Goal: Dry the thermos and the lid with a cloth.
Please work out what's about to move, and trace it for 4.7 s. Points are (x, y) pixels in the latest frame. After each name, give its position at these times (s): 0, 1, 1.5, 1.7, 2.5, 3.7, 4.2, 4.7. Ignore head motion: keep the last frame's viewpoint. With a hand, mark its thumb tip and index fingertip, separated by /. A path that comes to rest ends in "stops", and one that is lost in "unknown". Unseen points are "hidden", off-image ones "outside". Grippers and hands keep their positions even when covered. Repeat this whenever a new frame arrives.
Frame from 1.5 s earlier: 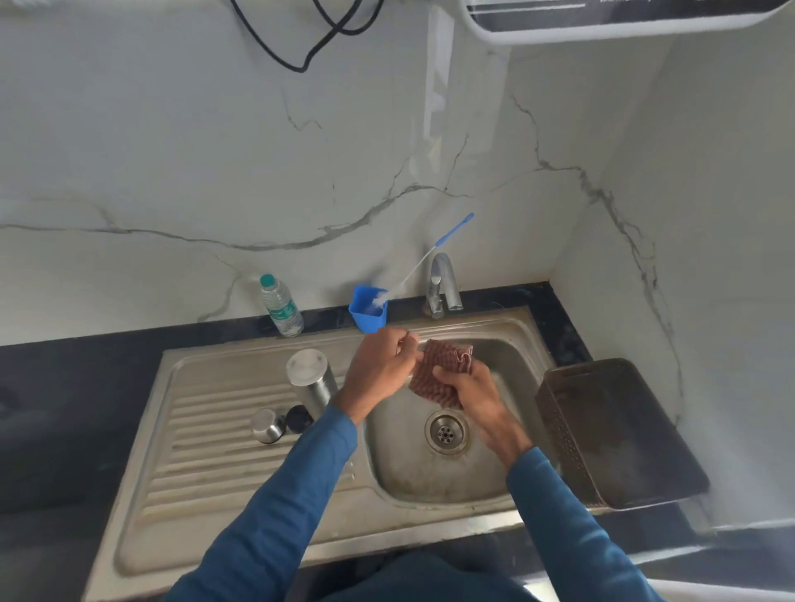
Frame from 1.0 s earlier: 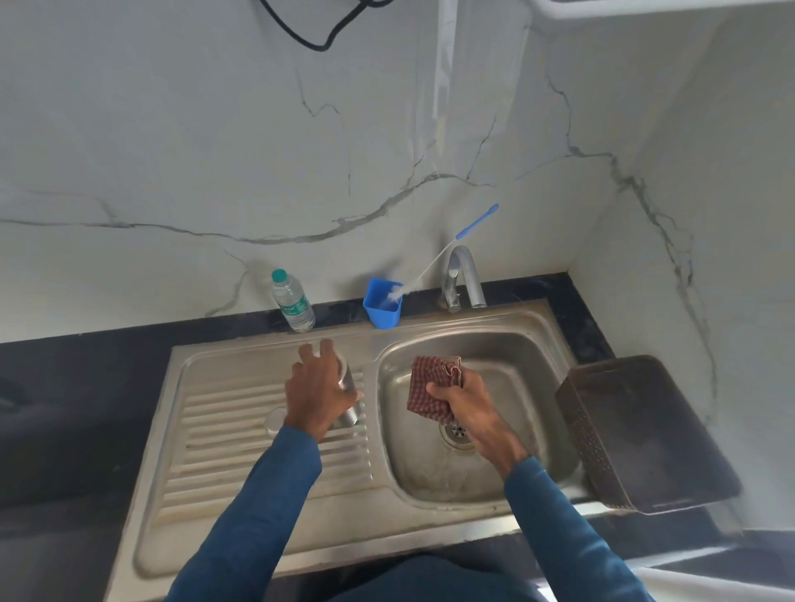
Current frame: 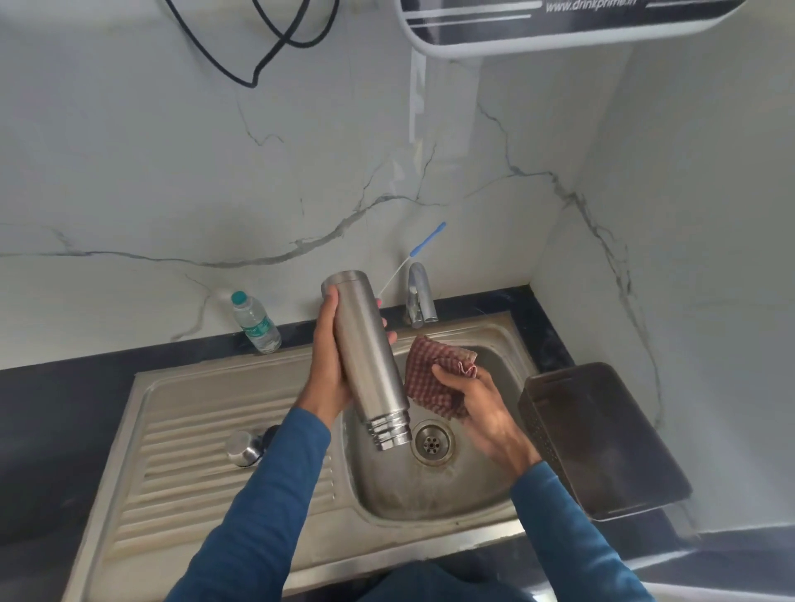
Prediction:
stainless steel thermos: (366, 357) (401, 382) (392, 379) (385, 375) (378, 372) (404, 389) (400, 391) (385, 366)
red checked cloth: (436, 374) (447, 366) (416, 393) (411, 402) (402, 408) (399, 320) (398, 340) (404, 377)
left hand: (342, 290)/(382, 307) (385, 324)/(413, 345) (384, 324)/(413, 351) (371, 319)/(404, 338) (348, 325)/(383, 347) (379, 321)/(405, 320) (377, 313)/(408, 321) (355, 301)/(390, 325)
right hand: (434, 374)/(430, 362) (442, 365)/(439, 345) (421, 405)/(402, 357) (413, 418)/(395, 370) (409, 417)/(390, 382) (404, 313)/(403, 280) (407, 341)/(406, 301) (411, 377)/(405, 339)

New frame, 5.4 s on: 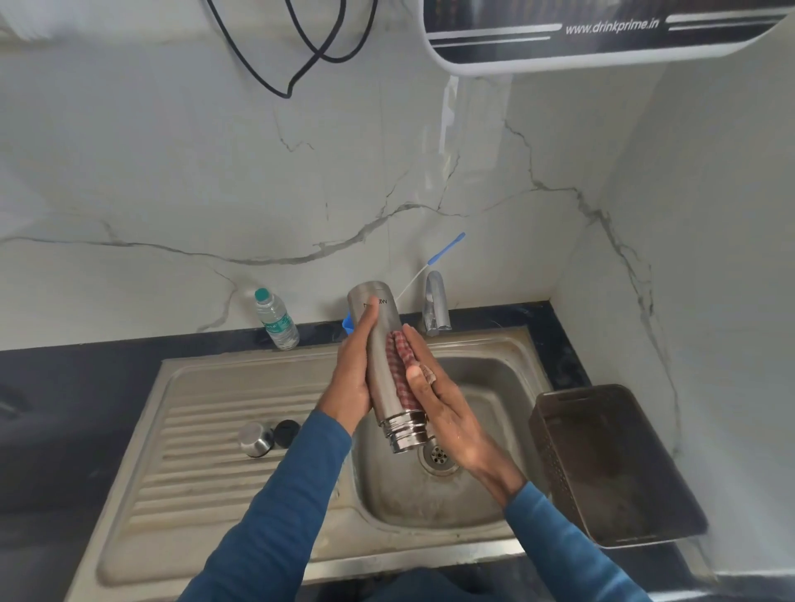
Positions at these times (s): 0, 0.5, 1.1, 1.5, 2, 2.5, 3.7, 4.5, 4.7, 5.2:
stainless steel thermos: (385, 365) (410, 384) (387, 362) (414, 386) (385, 362) (403, 388) (386, 365) (406, 374) (424, 395) (415, 366)
red checked cloth: (402, 369) (411, 342) (401, 393) (422, 302) (402, 390) (406, 314) (415, 396) (419, 395) (428, 349) (427, 364)
left hand: (383, 300)/(408, 328) (398, 313)/(432, 326) (372, 304)/(409, 336) (400, 316)/(424, 323) (357, 303)/(393, 327) (393, 316)/(420, 324) (366, 307)/(394, 332) (377, 312)/(414, 335) (407, 322)/(441, 329) (411, 299)/(433, 320)
right hand: (406, 368)/(405, 331) (416, 341)/(417, 302) (412, 401)/(411, 355) (428, 293)/(428, 263) (409, 393)/(405, 353) (411, 305)/(410, 279) (423, 400)/(420, 359) (428, 401)/(427, 355) (436, 349)/(437, 309) (436, 364)/(438, 324)

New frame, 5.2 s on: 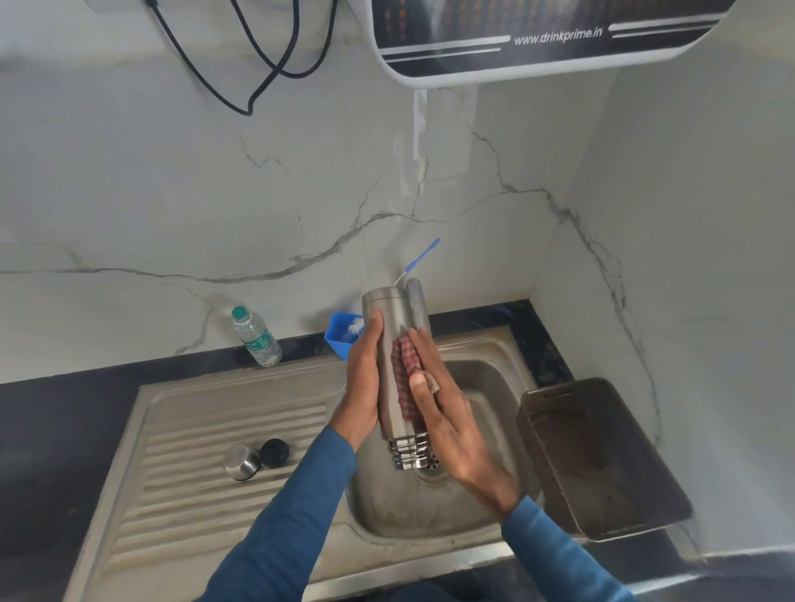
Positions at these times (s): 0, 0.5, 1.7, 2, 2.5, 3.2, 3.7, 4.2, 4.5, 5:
stainless steel thermos: (396, 376) (415, 391) (388, 364) (420, 380) (415, 380) (400, 364) (386, 350) (378, 352) (399, 365) (407, 380)
red checked cloth: (407, 374) (420, 318) (417, 391) (420, 327) (420, 316) (415, 378) (412, 374) (403, 387) (408, 349) (409, 305)
left hand: (387, 309)/(412, 328) (407, 324)/(435, 326) (359, 311)/(406, 333) (402, 310)/(439, 317) (408, 308)/(439, 321) (410, 304)/(417, 328) (376, 302)/(418, 331) (361, 304)/(404, 325) (386, 311)/(428, 321) (391, 314)/(429, 320)
right hand: (416, 374)/(416, 332) (427, 312)/(426, 283) (422, 384)/(413, 346) (424, 323)/(423, 283) (426, 313)/(427, 279) (420, 372)/(416, 335) (418, 372)/(412, 334) (408, 390)/(404, 345) (412, 350)/(412, 306) (414, 306)/(419, 271)

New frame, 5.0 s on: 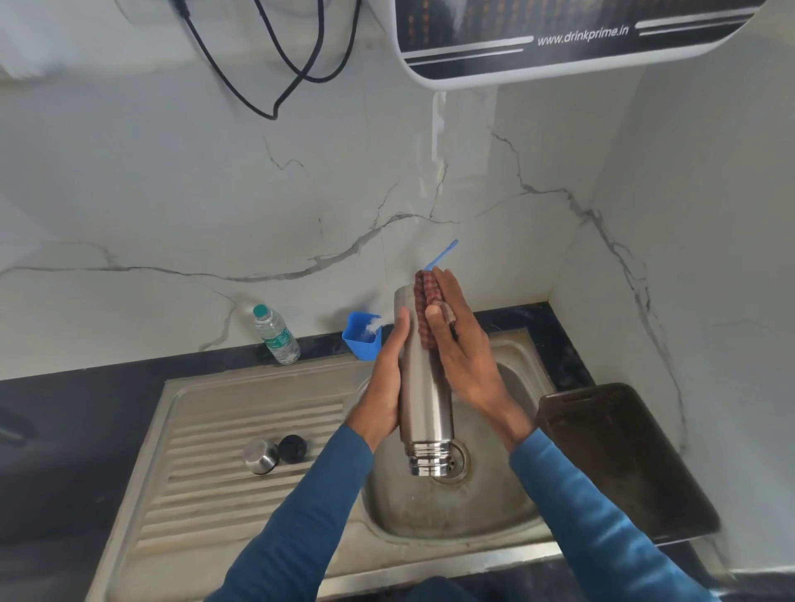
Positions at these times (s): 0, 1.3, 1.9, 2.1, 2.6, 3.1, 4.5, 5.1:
stainless steel thermos: (424, 380) (439, 375) (453, 397) (448, 389) (452, 373) (457, 353) (444, 366) (451, 361)
red checked cloth: (427, 305) (453, 359) (477, 315) (478, 310) (456, 321) (504, 345) (472, 340) (476, 322)
left hand: (409, 314)/(446, 320) (438, 316)/(473, 336) (462, 335)/(474, 325) (473, 337)/(472, 320) (482, 388)/(461, 337) (485, 370)/(454, 320) (483, 374)/(452, 340) (481, 372)/(454, 329)
right hand: (432, 307)/(438, 272) (458, 356)/(463, 317) (479, 323)/(491, 288) (485, 320)/(491, 284) (464, 317)/(464, 324) (508, 307)/(478, 319) (479, 323)/(472, 306) (485, 304)/(464, 300)

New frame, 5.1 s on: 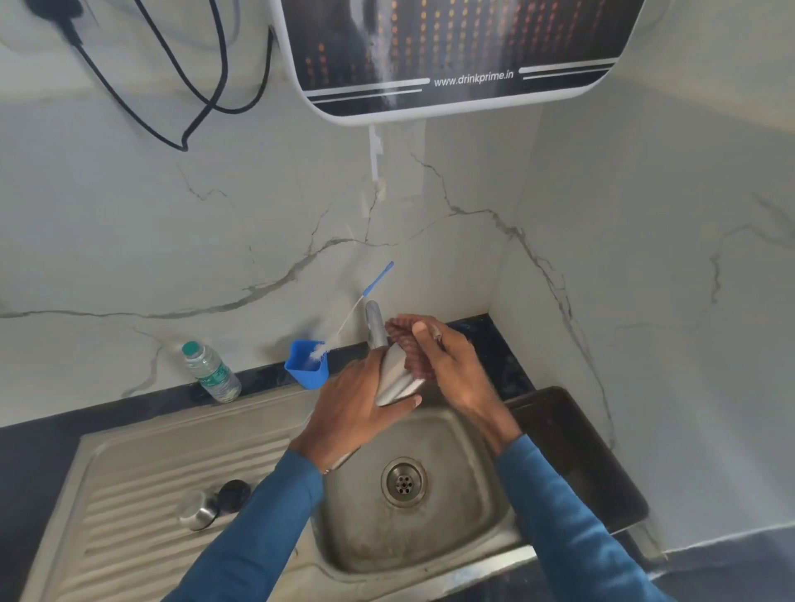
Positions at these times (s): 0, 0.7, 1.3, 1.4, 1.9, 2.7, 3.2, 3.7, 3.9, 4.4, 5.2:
stainless steel thermos: (391, 385) (413, 389) (392, 388) (377, 410) (376, 393) (379, 416) (390, 438) (392, 428) (378, 431) (380, 430) (365, 419)
red checked cloth: (411, 344) (412, 340) (426, 355) (418, 356) (460, 417) (437, 348) (412, 368) (398, 365) (385, 370) (394, 376) (390, 386)
left hand: (420, 393)/(393, 353) (438, 404)/(409, 353) (426, 389)/(385, 376) (417, 372)/(377, 371) (354, 365)/(350, 365) (377, 465)/(379, 417) (429, 423)/(402, 398) (419, 425)/(394, 392) (404, 424)/(382, 394) (397, 446)/(379, 400) (376, 442)/(357, 412)
right hand: (418, 326)/(399, 323) (412, 318)/(401, 339) (420, 351)/(418, 343) (418, 348)/(419, 326) (456, 387)/(438, 389) (405, 363)/(424, 337) (398, 373)/(414, 345) (384, 374)/(383, 348) (374, 396)/(368, 367) (384, 355)/(386, 378) (384, 372)/(387, 388)

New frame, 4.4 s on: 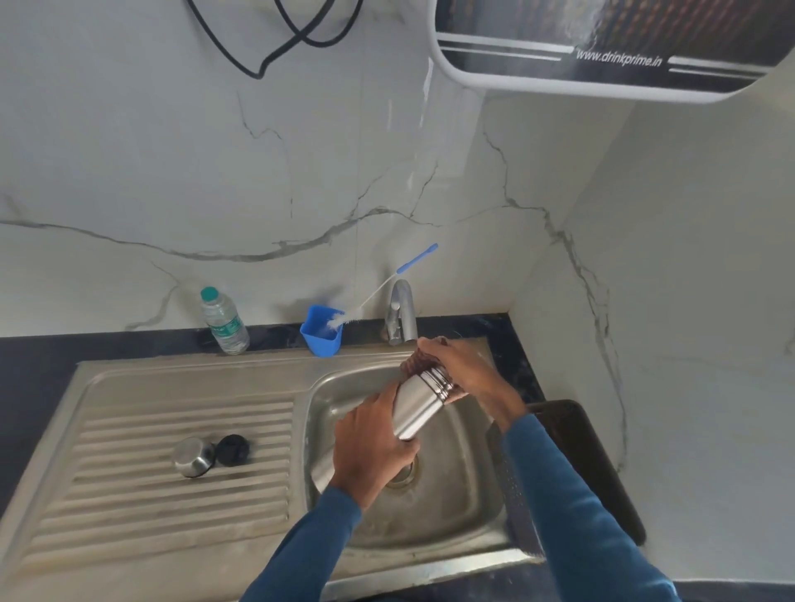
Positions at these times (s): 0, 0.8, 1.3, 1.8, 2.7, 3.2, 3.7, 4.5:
stainless steel thermos: (400, 415) (384, 400) (387, 425) (393, 423) (385, 423) (387, 435) (371, 449) (379, 453)
red checked cloth: (424, 362) (417, 372) (390, 369) (439, 394) (425, 391) (400, 400) (426, 419) (437, 438)
left hand: (416, 434)/(403, 384) (392, 425)/(377, 392) (394, 431)/(387, 400) (402, 444)/(391, 401) (393, 449)/(378, 415) (395, 455)/(381, 423) (389, 480)/(370, 435) (376, 497)/(352, 446)
right hand: (418, 339)/(415, 363) (415, 357)/(413, 373) (387, 379)/(392, 369) (419, 367)/(416, 387) (419, 375)/(418, 381) (410, 407)/(403, 377) (416, 403)/(403, 414) (411, 413)/(413, 422)

